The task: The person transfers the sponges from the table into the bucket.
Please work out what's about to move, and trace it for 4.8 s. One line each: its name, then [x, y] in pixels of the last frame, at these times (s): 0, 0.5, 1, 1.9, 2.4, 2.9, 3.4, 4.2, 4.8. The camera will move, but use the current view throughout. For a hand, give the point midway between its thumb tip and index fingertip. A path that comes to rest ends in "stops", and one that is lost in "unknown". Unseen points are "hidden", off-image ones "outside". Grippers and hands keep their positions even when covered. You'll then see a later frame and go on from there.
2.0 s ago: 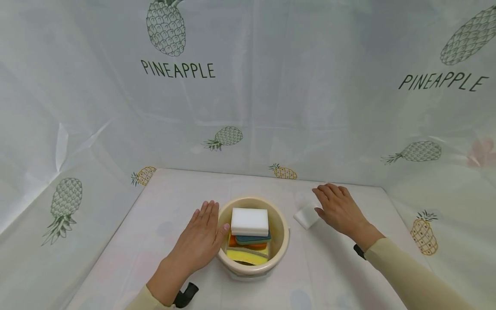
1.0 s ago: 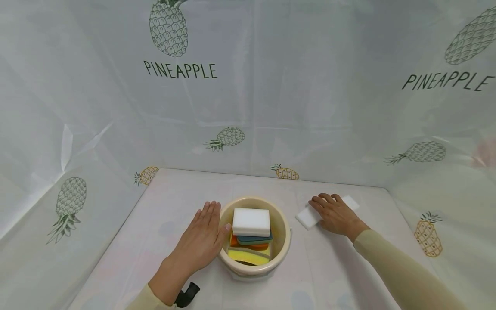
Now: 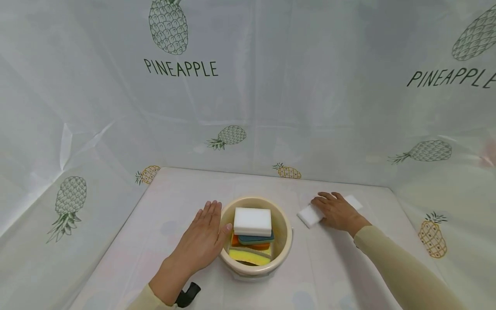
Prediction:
white rectangular sponge: [312, 214] [313, 202] [312, 193] [299, 189] [274, 207] [257, 231] [252, 242] [252, 248] [252, 248]
right hand: [322, 212] [324, 205] [325, 197] [311, 195] [287, 213] [267, 236] [263, 244] [281, 226] [335, 199]

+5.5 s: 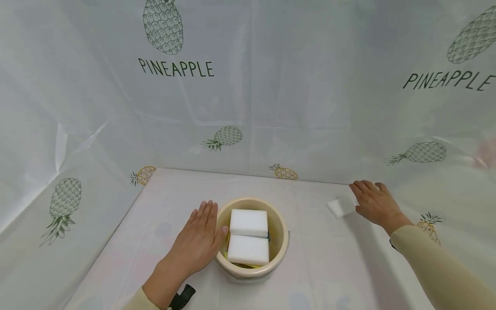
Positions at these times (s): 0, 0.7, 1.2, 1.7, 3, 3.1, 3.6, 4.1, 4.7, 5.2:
white rectangular sponge: [343, 206] [343, 206] [341, 206] [345, 204] [335, 195] [332, 193] [304, 190] [260, 225] [249, 240] [249, 239]
right hand: [359, 199] [353, 204] [352, 205] [359, 208] [349, 199] [346, 198] [317, 195] [272, 229] [259, 239] [260, 244]

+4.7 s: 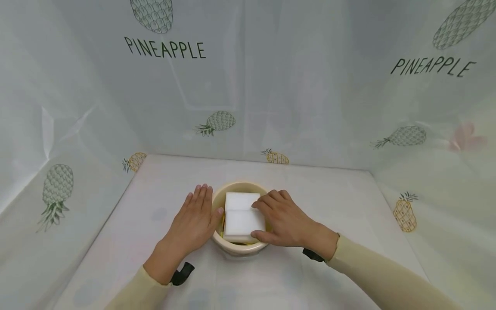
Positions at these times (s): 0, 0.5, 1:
right hand: [254, 223] [255, 227] [261, 216]

